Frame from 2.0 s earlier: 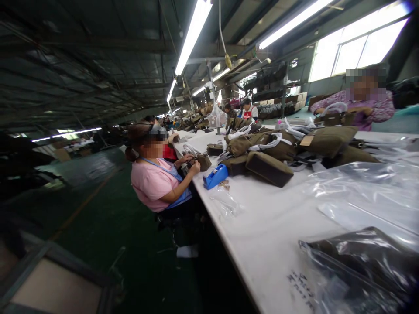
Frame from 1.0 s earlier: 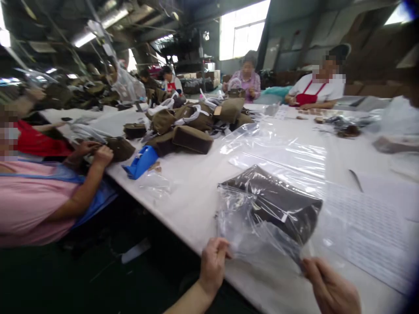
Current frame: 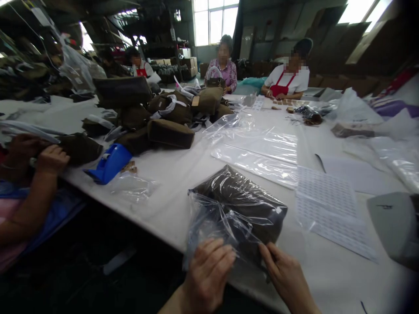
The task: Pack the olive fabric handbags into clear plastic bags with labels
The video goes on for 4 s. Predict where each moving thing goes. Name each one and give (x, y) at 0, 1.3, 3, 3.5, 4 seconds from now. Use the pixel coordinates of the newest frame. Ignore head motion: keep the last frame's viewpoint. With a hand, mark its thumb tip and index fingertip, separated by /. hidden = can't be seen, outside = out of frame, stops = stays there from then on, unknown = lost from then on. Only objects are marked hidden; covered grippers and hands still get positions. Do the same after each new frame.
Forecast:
olive handbag in clear plastic bag: (239, 212) (240, 208) hidden (235, 198) (237, 209)
left hand: (220, 260)/(229, 249) (225, 202)/(223, 195) unknown
right hand: (262, 249)/(268, 265) (259, 247)/(261, 257) outside unknown

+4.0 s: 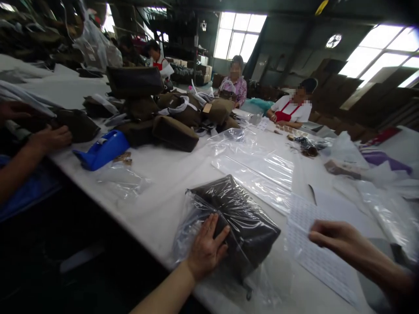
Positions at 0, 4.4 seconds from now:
left hand: (224, 245)/(229, 227) (233, 226)/(237, 230)
right hand: (300, 234)/(311, 246) (291, 184)/(282, 175)

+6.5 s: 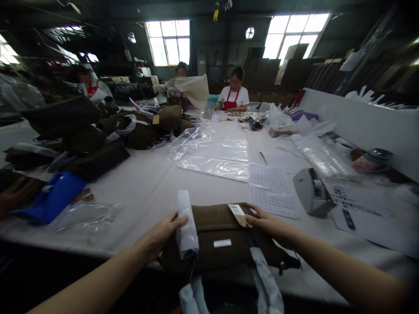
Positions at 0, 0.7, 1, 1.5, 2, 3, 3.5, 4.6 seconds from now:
olive handbag with tag and wrapped straps: (221, 237) (214, 220) (218, 214) (218, 219) (221, 221) (215, 214) (213, 200) hidden
right hand: (247, 212)/(246, 204) (247, 220)/(248, 209) (260, 232)/(258, 229) (313, 244)/(310, 246) (236, 250)/(229, 250) (215, 218)/(219, 202) (235, 204)/(235, 188) unknown

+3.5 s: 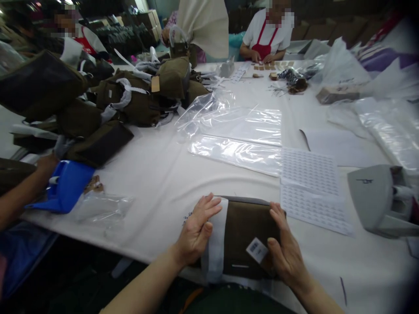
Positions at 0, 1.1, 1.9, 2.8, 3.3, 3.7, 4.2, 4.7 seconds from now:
olive handbag with tag and wrapped straps: (241, 237) hidden hidden hidden (236, 209) stops
clear plastic bag: hidden (234, 130) (213, 152) (222, 159) (253, 170) (235, 166) (230, 165) (215, 164)
left hand: (209, 225)/(221, 210) (206, 113)/(204, 116) (221, 181)/(227, 179) (208, 181)/(211, 165) (209, 179)/(212, 181) (194, 177)/(196, 181) (230, 178)/(230, 149) (201, 178)/(198, 176)

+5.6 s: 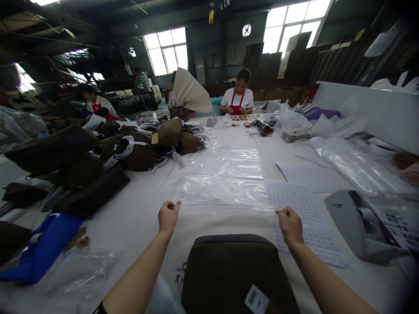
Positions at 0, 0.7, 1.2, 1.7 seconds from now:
olive handbag with tag and wrapped straps: (236, 279) (235, 280) (239, 292) (233, 297)
clear plastic bag: (226, 196) (233, 224) (232, 244) (226, 271)
left hand: (180, 201)/(175, 207) (183, 239)/(192, 231) (184, 301)/(185, 274) (153, 298)/(166, 288)
right hand: (278, 209)/(283, 219) (283, 252)/(274, 237) unknown

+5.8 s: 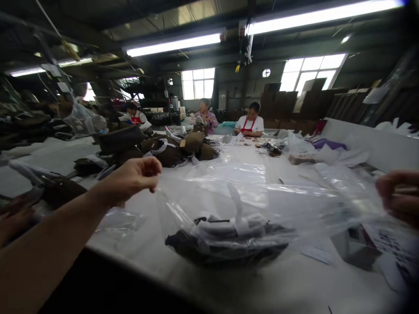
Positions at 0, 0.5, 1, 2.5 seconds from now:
olive handbag with tag and wrapped straps: (226, 242) (237, 239) (242, 236) (234, 248)
clear plastic bag: (239, 214) (245, 213) (246, 208) (235, 254)
left hand: (159, 188)/(158, 180) (176, 156)/(184, 150) (176, 161)/(180, 152) unknown

